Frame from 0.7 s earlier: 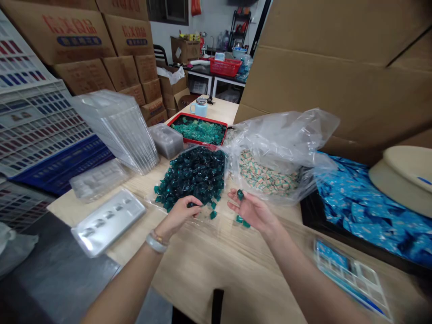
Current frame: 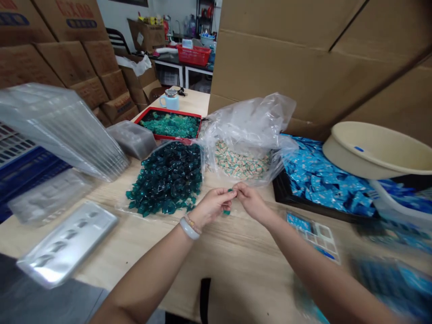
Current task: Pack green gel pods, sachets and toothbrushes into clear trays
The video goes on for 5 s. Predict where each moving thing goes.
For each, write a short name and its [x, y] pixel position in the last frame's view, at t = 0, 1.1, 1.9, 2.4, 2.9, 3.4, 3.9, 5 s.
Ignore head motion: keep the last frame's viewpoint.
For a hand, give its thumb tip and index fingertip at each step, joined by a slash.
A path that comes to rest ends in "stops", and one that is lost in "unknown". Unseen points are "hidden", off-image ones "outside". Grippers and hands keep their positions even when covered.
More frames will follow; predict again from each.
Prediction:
green gel pod: [232, 191] [236, 212] hidden hidden hidden hidden hidden hidden
left hand: [238, 194]/[232, 198] [199, 202]/[200, 200] [241, 216]/[245, 210] [238, 220]/[238, 217] [240, 222]/[240, 215] [241, 215]/[244, 213] [199, 181]/[198, 178] [258, 201]/[252, 212]
right hand: [234, 192]/[233, 196] [235, 213]/[233, 204] [249, 216]/[245, 217] [247, 216]/[241, 214] [251, 221]/[246, 213] [250, 223]/[248, 227] [207, 184]/[203, 178] [257, 209]/[252, 208]

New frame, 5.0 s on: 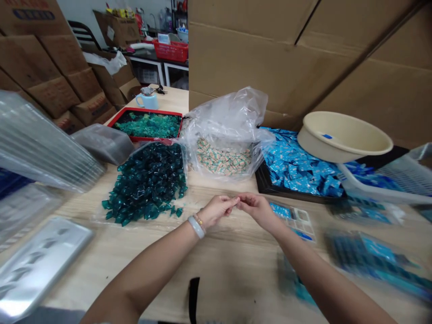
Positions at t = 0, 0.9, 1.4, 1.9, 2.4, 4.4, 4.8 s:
clear tray with green gel pods: [231, 221] [224, 213] [241, 205] [286, 220] [290, 219] [313, 210] [304, 215]
clear tray with blue sachet and toothbrush: [294, 222] [294, 222] [294, 222] [294, 222] [293, 223] [314, 213] [305, 216]
left hand: [238, 196]/[233, 207] [219, 213]/[221, 211] [241, 192]/[236, 203] [277, 217]/[275, 216] [280, 212]/[275, 207] [299, 201]/[302, 201] unknown
right hand: [238, 204]/[234, 203] [238, 230]/[232, 206] [266, 204]/[262, 204] [309, 219]/[305, 222] [306, 218]/[306, 225] [352, 205]/[335, 204] [343, 216]/[332, 208]

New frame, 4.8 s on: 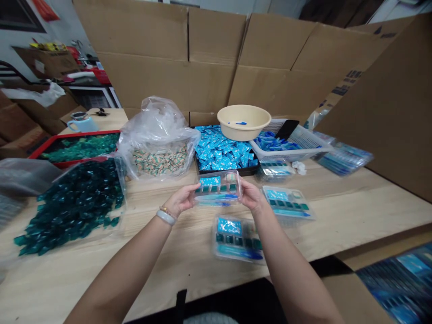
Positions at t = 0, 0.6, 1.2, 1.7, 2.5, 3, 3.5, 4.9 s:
clear tray with green gel pods: [217, 188] [220, 186] [243, 236] [239, 244] [239, 244] [239, 244] hidden hidden
clear tray with blue sachet and toothbrush: [217, 189] [220, 187] [244, 238] [240, 246] [240, 246] [240, 246] hidden hidden
small beige and green sachet: hidden hidden [282, 192] [229, 185] [206, 180] [174, 168] [162, 168] hidden
right hand: [235, 179]/[229, 176] [237, 181]/[238, 177] [282, 191]/[284, 186] [230, 185]/[231, 180] [208, 181]/[207, 176] [174, 169]/[174, 165] [164, 169]/[163, 167] [171, 171]/[168, 172]

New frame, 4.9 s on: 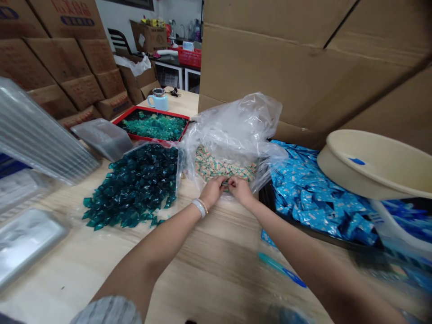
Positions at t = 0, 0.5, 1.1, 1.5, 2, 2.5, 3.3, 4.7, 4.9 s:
left hand: [224, 186]/[229, 183] [223, 186]/[225, 188] [220, 182]/[223, 180] [225, 187]/[228, 178] [223, 189]/[230, 178] [224, 185]/[226, 172] [231, 182]/[235, 174] [295, 267]/[293, 259] [296, 266]/[292, 260]
right hand: [231, 186]/[227, 186] [228, 188]/[224, 185] [229, 188]/[224, 187] [231, 189]/[225, 181] [233, 189]/[228, 186] [229, 188]/[226, 186] [234, 182]/[234, 181] [312, 252]/[306, 254] [311, 254]/[303, 257]

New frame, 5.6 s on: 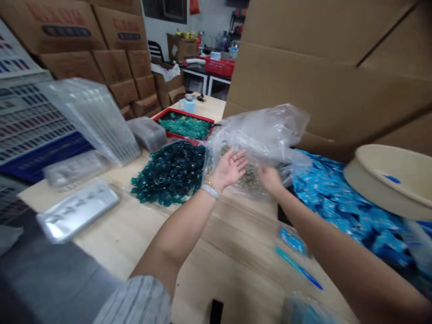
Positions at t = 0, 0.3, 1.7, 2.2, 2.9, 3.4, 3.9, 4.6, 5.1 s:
clear plastic tray: hidden hidden hidden hidden [219, 298] [202, 256] stops
green gel pod: hidden hidden hidden hidden hidden hidden [197, 195] [203, 193] [211, 195]
left hand: [242, 148]/[256, 157] [216, 150]/[238, 160] unknown
right hand: [249, 163]/[244, 166] [240, 178]/[238, 170] unknown

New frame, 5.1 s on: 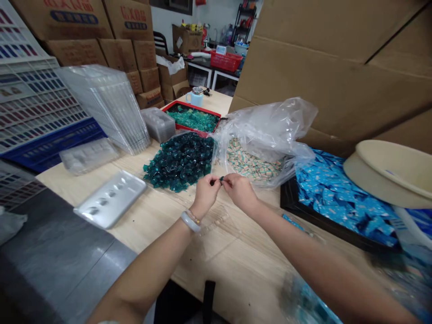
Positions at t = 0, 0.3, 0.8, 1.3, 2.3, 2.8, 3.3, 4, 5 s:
green gel pod: [221, 180] [213, 177] [214, 178] [226, 197] [225, 213] stops
green gel pod: hidden hidden hidden hidden [204, 176] [214, 173] [223, 183] [222, 204] [223, 221]
left hand: [219, 181]/[221, 182] [210, 177]/[212, 178] [217, 179]/[216, 183] [220, 191]/[217, 201] [197, 168]/[200, 170] [219, 178]/[221, 175] [224, 182]/[226, 181] [228, 210]/[230, 203] [199, 187]/[199, 189]
right hand: [224, 183]/[221, 185] [217, 179]/[219, 178] [216, 180]/[217, 177] [229, 200]/[228, 199] [205, 176]/[201, 175] [215, 173]/[219, 175] [224, 183]/[224, 185] [224, 207]/[219, 204] [209, 188]/[206, 187]

